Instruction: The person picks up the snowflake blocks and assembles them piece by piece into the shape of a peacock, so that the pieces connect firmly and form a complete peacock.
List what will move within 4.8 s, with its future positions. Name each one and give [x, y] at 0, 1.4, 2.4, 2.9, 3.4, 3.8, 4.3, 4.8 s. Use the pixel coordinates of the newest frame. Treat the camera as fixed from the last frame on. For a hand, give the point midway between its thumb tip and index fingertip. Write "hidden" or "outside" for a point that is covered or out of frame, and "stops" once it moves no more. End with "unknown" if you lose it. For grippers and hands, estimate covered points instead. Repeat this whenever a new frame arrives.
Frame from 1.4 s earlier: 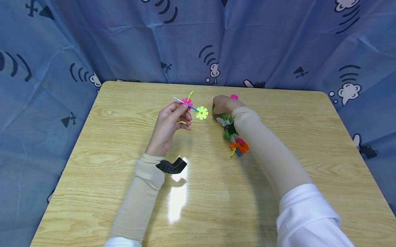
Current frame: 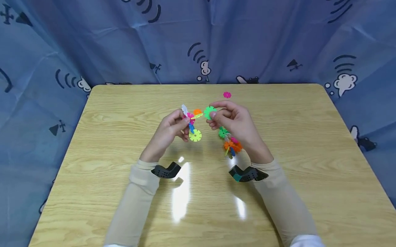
small branching snowflake block assembly with pink hub: [191, 119] [189, 121] [184, 118] [186, 121] [181, 112] [176, 111] [176, 112] [184, 123]
green snowflake disc: [210, 113] [206, 118] [203, 116] [202, 120] [199, 109] [195, 107] [195, 110] [198, 133]
orange snowflake disc: [197, 113] [197, 113] [197, 113] [197, 113] [197, 113] [197, 113] [196, 117] [205, 107]
left hand: [196, 121] [200, 126] [196, 122] [197, 124] [191, 114] [186, 112] [185, 115] [191, 123]
right hand: [218, 111] [214, 120] [215, 110] [210, 119] [213, 111] [207, 116] [204, 114] [210, 103]

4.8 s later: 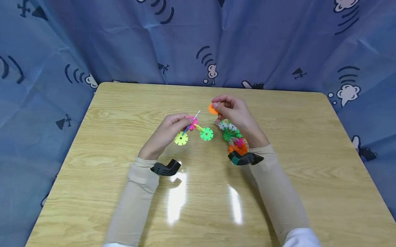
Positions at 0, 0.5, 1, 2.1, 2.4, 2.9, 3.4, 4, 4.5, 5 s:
small branching snowflake block assembly with pink hub: [192, 123] [198, 131] [198, 132] [204, 137] [205, 139] [207, 141] [205, 141] [198, 125] [195, 125] [195, 116]
green snowflake disc: [207, 134] [209, 144] [208, 146] [215, 149] [219, 151] [220, 152] [220, 151] [213, 131] [210, 132] [210, 109]
orange snowflake disc: [213, 108] [213, 119] [212, 122] [217, 124] [217, 124] [216, 124] [214, 126] [204, 112] [202, 111] [188, 101]
pink snowflake disc: [232, 98] [232, 98] [232, 98] [232, 98] [232, 98] [232, 98] [232, 98] [232, 98] [232, 100] [233, 106]
left hand: [200, 124] [205, 131] [205, 132] [213, 135] [216, 137] [219, 137] [217, 137] [206, 123] [203, 124] [201, 117]
right hand: [218, 106] [217, 114] [214, 116] [220, 115] [222, 114] [220, 115] [216, 118] [239, 97] [237, 102] [240, 105]

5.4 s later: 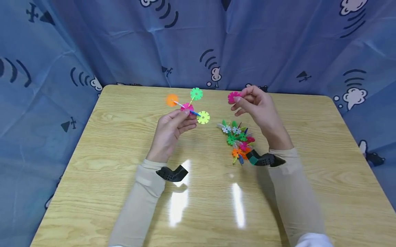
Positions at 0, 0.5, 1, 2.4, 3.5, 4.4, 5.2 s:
small branching snowflake block assembly with pink hub: [187, 109] [185, 104] [196, 104] [198, 110] [199, 114] [200, 111] [217, 132]
green snowflake disc: [196, 94] [189, 86] [196, 83] [185, 96] [179, 111] [183, 110] [203, 131]
orange snowflake disc: [172, 100] [166, 99] [175, 105] hidden [194, 133] [199, 128] [216, 146]
pink snowflake disc: [234, 98] [205, 123] [203, 116] [206, 114] [211, 115] [211, 110] [225, 133]
large multicolored snowflake block assembly: [237, 140] [237, 140] [237, 140] [237, 140] [237, 140] [237, 140] [252, 137]
left hand: [198, 113] [193, 108] [203, 110] [202, 110] [206, 118] [209, 116] [224, 136]
right hand: [243, 99] [215, 124] [211, 123] [213, 118] [217, 118] [236, 108] [243, 130]

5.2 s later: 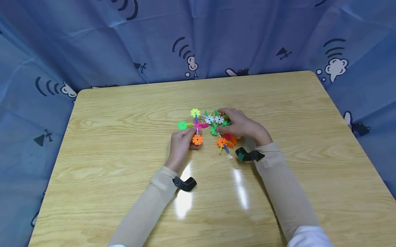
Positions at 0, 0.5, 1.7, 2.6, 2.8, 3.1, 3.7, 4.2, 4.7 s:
small branching snowflake block assembly with pink hub: [197, 125] [194, 124] [193, 122] [192, 121] [191, 120] [196, 120] [199, 123] [193, 115] [185, 112]
green snowflake disc: [183, 126] [180, 123] [179, 121] [178, 120] [177, 119] [182, 120] [187, 121] [181, 115] [172, 112]
orange snowflake disc: [197, 139] [194, 138] [193, 134] [192, 133] [190, 133] [192, 133] [194, 137] [189, 131] [185, 127]
pink snowflake disc: [204, 126] [201, 125] [200, 122] [199, 121] [199, 120] [202, 121] [206, 124] [200, 117] [193, 112]
large multicolored snowflake block assembly: [220, 130] [216, 127] [216, 124] [214, 123] [215, 123] [213, 123] [211, 128] [208, 121] [211, 115]
left hand: [205, 129] [202, 127] [201, 125] [199, 123] [198, 123] [201, 122] [204, 125] [198, 118] [193, 114]
right hand: [224, 119] [224, 116] [222, 119] [224, 113] [230, 110] [226, 117] [218, 120] [215, 110] [218, 109]

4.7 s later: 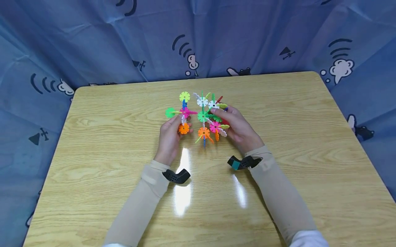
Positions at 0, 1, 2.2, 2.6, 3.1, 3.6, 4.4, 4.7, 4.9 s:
small branching snowflake block assembly with pink hub: [184, 113] [190, 114] [192, 115] [192, 116] [190, 114] [190, 117] [190, 120] stops
green snowflake disc: [171, 113] [173, 114] [176, 116] [176, 116] [174, 114] [174, 116] [175, 118] stops
orange snowflake disc: [184, 128] [190, 131] [193, 132] [193, 132] [190, 131] [189, 132] [188, 134] stops
pink snowflake disc: [192, 113] [198, 115] [200, 116] [200, 116] [197, 114] [197, 118] [196, 121] stops
left hand: [192, 115] [197, 120] [199, 121] [198, 121] [196, 119] [195, 120] [194, 124] [194, 126] [196, 128]
right hand: [218, 110] [220, 108] [221, 110] [221, 110] [225, 101] [225, 104] [225, 108] stops

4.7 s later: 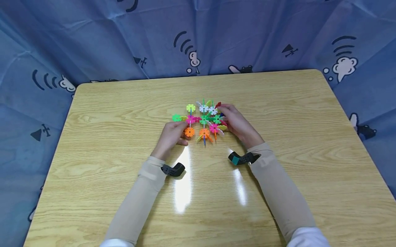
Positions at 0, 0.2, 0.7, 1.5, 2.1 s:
left hand: [195, 124] [197, 126] [197, 128] [196, 132] unknown

